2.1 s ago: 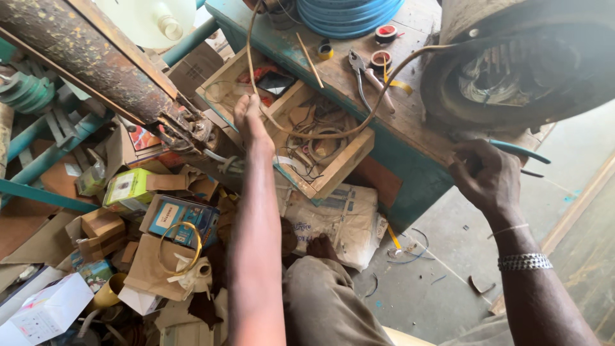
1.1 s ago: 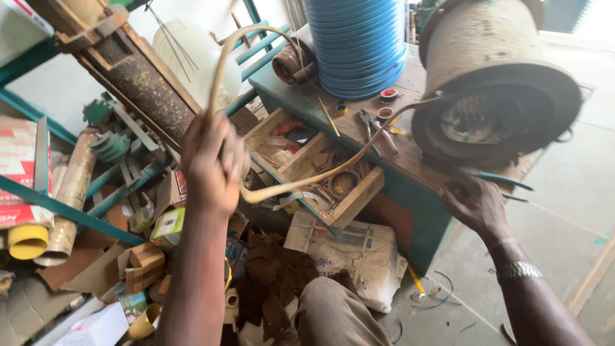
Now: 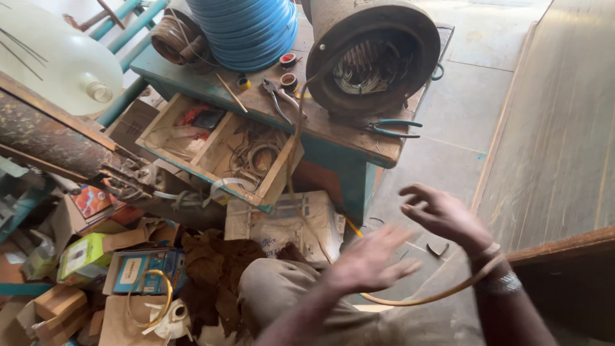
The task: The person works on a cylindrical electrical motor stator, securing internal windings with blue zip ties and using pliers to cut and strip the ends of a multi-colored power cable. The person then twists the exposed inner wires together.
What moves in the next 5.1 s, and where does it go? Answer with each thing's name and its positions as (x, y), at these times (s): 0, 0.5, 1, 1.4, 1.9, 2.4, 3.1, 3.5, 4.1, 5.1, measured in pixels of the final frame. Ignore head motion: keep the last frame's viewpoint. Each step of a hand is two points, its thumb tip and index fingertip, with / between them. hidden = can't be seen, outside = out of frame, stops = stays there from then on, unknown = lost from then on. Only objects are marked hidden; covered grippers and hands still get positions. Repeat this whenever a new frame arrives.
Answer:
tan sheathed power cable: (370, 298) (330, 202) (327, 169) (336, 187) (334, 204) (284, 169) (311, 134) (310, 134) (251, 132) (257, 131)
blue-handled cutters: (386, 127) (386, 127) (386, 127) (386, 127) (386, 127) (386, 127) (386, 127) (384, 163) (269, 95) (269, 95)
left hand: (416, 276)/(413, 236) (408, 266)/(408, 201) (355, 209)/(350, 181) (374, 243)/(367, 220) (388, 264)/(386, 229) (346, 172)/(362, 168) (306, 143)/(322, 148) (296, 141)/(305, 146) (250, 144)/(256, 141) (260, 144)/(257, 140)
right hand: (404, 204)/(400, 190) (402, 196)/(404, 191) (327, 248)/(339, 234) (338, 246)/(355, 221) (372, 253)/(366, 247) (378, 201)/(376, 204) (388, 161)/(391, 146) (397, 166)/(398, 171) (298, 153)/(292, 149) (428, 202)/(439, 182)

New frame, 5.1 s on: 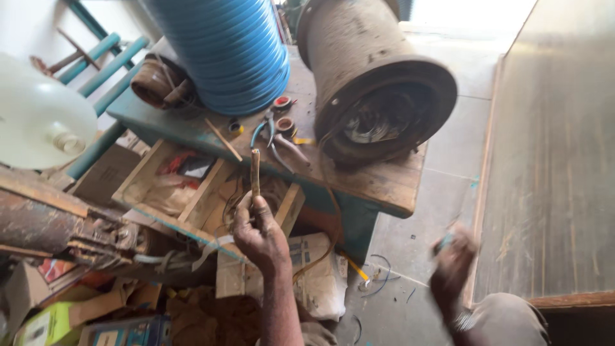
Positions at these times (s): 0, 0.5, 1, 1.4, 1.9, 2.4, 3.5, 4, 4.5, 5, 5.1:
tan sheathed power cable: (256, 183) (239, 191) (263, 187) (249, 197) (328, 193) (341, 240) (337, 245) (335, 234) (328, 191) (335, 187) (333, 184)
pliers with one pink handle: (283, 146) (283, 146) (286, 155) (291, 202) (372, 227) (360, 226) (355, 233) (356, 232) (370, 221) (370, 212) (371, 212)
scissors with pale blue handles: (446, 242) (266, 126) (287, 144) stops
left hand: (259, 198)/(255, 192) (240, 200)/(249, 206) (263, 193)/(267, 206) (250, 198)/(246, 193) (327, 202)/(323, 196) (325, 208)/(328, 205) (325, 210)/(329, 207) (333, 202)/(332, 197) (335, 197)/(337, 192) (338, 188)/(341, 183) (337, 186)/(341, 180)
right hand: (442, 247)/(451, 225) (264, 156)/(270, 129) (285, 167)/(291, 156) (317, 217)/(309, 223) (379, 264)/(367, 257) (366, 257)/(361, 236) (368, 258)/(369, 250) (357, 263)/(356, 259) (381, 242)/(389, 234) (389, 237)/(401, 232) (392, 230)/(401, 210)

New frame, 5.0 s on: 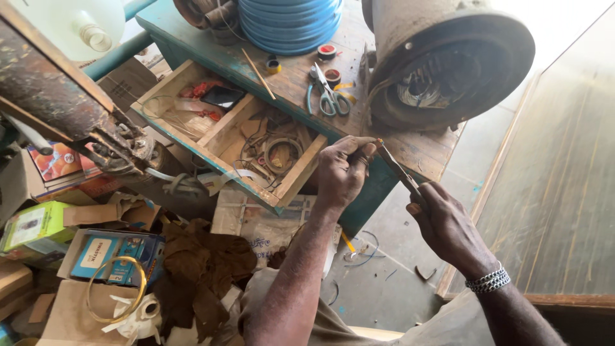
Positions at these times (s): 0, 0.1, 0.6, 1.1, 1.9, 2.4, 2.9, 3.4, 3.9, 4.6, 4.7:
tan sheathed power cable: (370, 144) (372, 140) (386, 147) (332, 196) (378, 199) (357, 221) (357, 222) (364, 168) (353, 206) (353, 211) (353, 211)
pliers with one pink handle: (402, 175) (406, 172) (427, 174) (446, 208) (407, 184) (394, 173) (396, 172) (384, 196) (390, 190) (397, 184) (397, 184)
left hand: (374, 146)/(377, 142) (376, 143)/(380, 138) (400, 148)/(395, 135) (441, 185)/(408, 169) (365, 134)/(374, 135) (356, 134)/(370, 133) (359, 134)/(374, 135) (362, 143)/(378, 151) (353, 140)/(371, 142) (364, 143)/(378, 141) (365, 143)/(381, 141)
right hand: (407, 206)/(420, 204) (415, 199)/(428, 183) (425, 197)/(434, 192) (480, 220)/(447, 267) (408, 220)/(397, 206) (405, 204)/(400, 183) (410, 203)/(408, 176) (401, 216)/(379, 229) (393, 225)/(387, 198) (399, 215)/(397, 194) (399, 214)/(400, 195)

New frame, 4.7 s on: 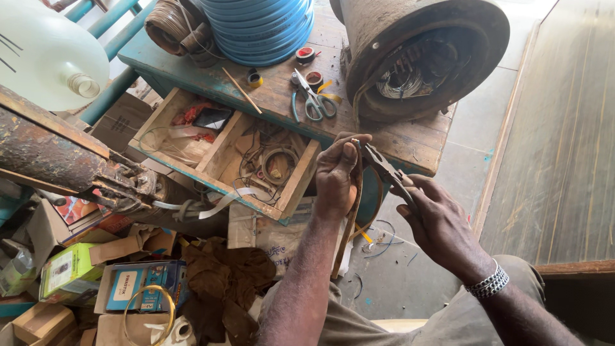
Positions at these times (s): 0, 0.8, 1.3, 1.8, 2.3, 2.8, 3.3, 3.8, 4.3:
tan sheathed power cable: (352, 213) (359, 198) (354, 213) (356, 216) (373, 239) (361, 228) (368, 195) (371, 200) (365, 195)
pliers with one pink handle: (392, 178) (382, 195) (390, 185) (394, 183) (389, 211) (402, 195) (404, 194) (393, 203) (397, 199)
left hand: (352, 144)/(368, 139) (344, 152)/(362, 152) (352, 148)/(368, 147) (358, 149)/(374, 152) (355, 160)/(374, 170) (350, 155)/(368, 154) (376, 159)/(373, 154) stops
right hand: (399, 208)/(397, 189) (394, 230)/(376, 227) (400, 219)/(395, 193) (404, 212)/(405, 189) (410, 240)/(403, 256) (407, 233)/(394, 212) (407, 227)/(398, 211) (422, 230)/(402, 244) (411, 233)/(387, 222)

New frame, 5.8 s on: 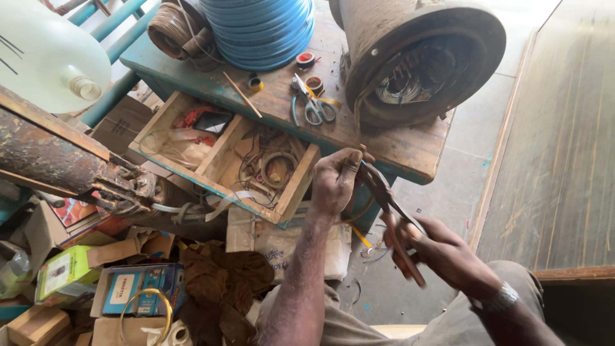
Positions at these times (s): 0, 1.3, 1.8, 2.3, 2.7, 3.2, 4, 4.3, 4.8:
tan sheathed power cable: (363, 210) (375, 242) (353, 227) (372, 188) (374, 217) (381, 221) (375, 221) (375, 224) (411, 183)
pliers with one pink handle: (387, 202) (353, 292) (411, 271) (412, 155) (416, 151) (415, 148) (428, 160) (417, 155) (438, 122)
left hand: (360, 153)/(367, 157) (233, 134)/(243, 129) (306, 124)/(314, 122) (381, 164)/(380, 166) (380, 172)/(383, 173) (386, 172)/(391, 179) (392, 178)/(391, 177) (395, 192)/(387, 179) (427, 186)/(427, 177)
right hand: (410, 229)/(390, 230) (368, 328)/(358, 302) (439, 319)/(404, 283) (381, 193)/(387, 179) (390, 187)/(385, 185) (398, 179)/(387, 180) (395, 184)/(392, 184) (385, 189)/(383, 181) (401, 167)/(401, 160)

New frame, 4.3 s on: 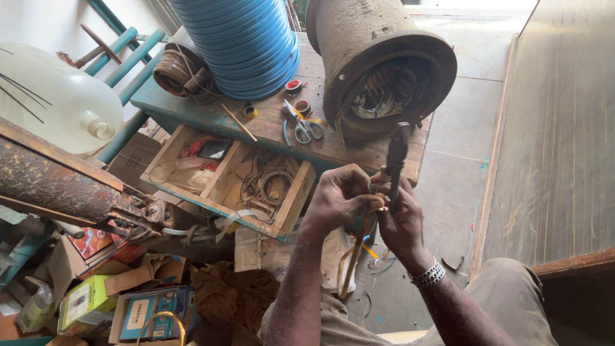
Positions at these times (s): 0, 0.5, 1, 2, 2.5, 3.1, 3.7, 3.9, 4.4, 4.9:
tan sheathed power cable: (363, 231) (392, 190) (421, 180) (380, 207) (355, 225) (331, 207) (301, 218) (293, 213) (304, 196) (372, 206)
pliers with one pink handle: (396, 163) (413, 133) (528, 104) (526, 122) (476, 178) (510, 150) (383, 195) (389, 193) (405, 204) (396, 233)
left hand: (377, 199)/(370, 188) (400, 191)/(399, 182) (420, 211)/(419, 214) (423, 229)/(410, 238) (440, 226)/(422, 219) (386, 194)/(387, 197) (358, 172)/(358, 179) (367, 177)/(362, 183) (385, 199)/(383, 199) (372, 207)/(378, 204)
right hand: (370, 197)/(369, 190) (385, 176)/(385, 170) (519, 109)/(501, 113) (482, 140)/(480, 142) (455, 194)/(448, 194) (484, 170)/(472, 166) (396, 245)/(374, 205) (408, 240)/(381, 203) (392, 220)/(390, 226) (417, 254)/(384, 251)

